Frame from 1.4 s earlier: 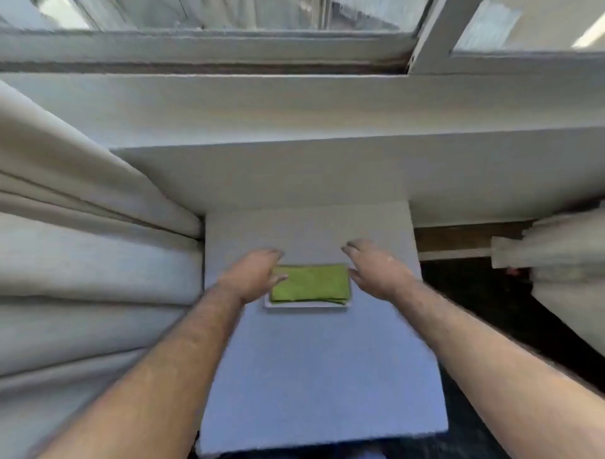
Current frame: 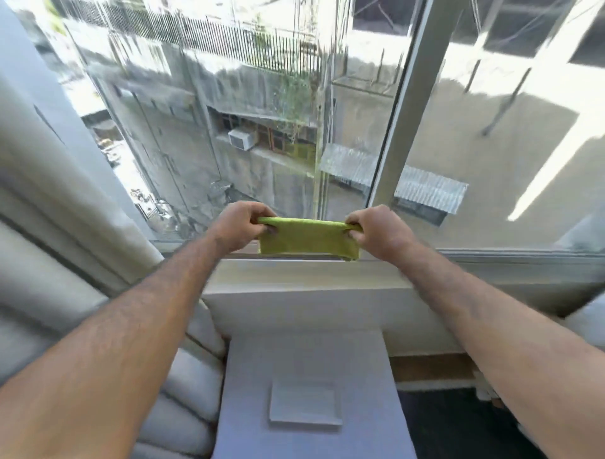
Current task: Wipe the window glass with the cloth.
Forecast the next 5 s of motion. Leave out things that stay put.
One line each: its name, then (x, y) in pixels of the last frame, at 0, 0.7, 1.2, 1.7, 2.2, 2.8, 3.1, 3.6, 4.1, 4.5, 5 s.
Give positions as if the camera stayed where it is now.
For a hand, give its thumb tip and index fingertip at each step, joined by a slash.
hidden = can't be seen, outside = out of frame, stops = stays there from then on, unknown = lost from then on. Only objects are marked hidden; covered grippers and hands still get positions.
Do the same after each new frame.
folded green cloth: (308, 238) outside outside outside outside outside outside outside outside outside outside
left hand: (267, 235)/(274, 227) outside outside outside unknown
right hand: (352, 232)/(344, 227) outside outside outside outside outside outside outside outside outside outside

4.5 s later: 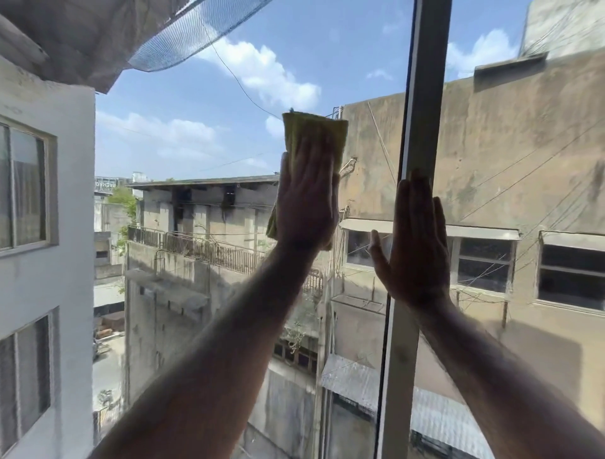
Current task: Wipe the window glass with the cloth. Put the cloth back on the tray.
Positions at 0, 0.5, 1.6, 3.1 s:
folded green cloth: (310, 175) (233, 150) (307, 241) outside
left hand: (329, 171)/(321, 139) (256, 139)/(231, 109) (299, 197)/(305, 177) outside
right hand: (382, 228)/(416, 181) (380, 227)/(416, 182) (366, 230)/(405, 176) outside

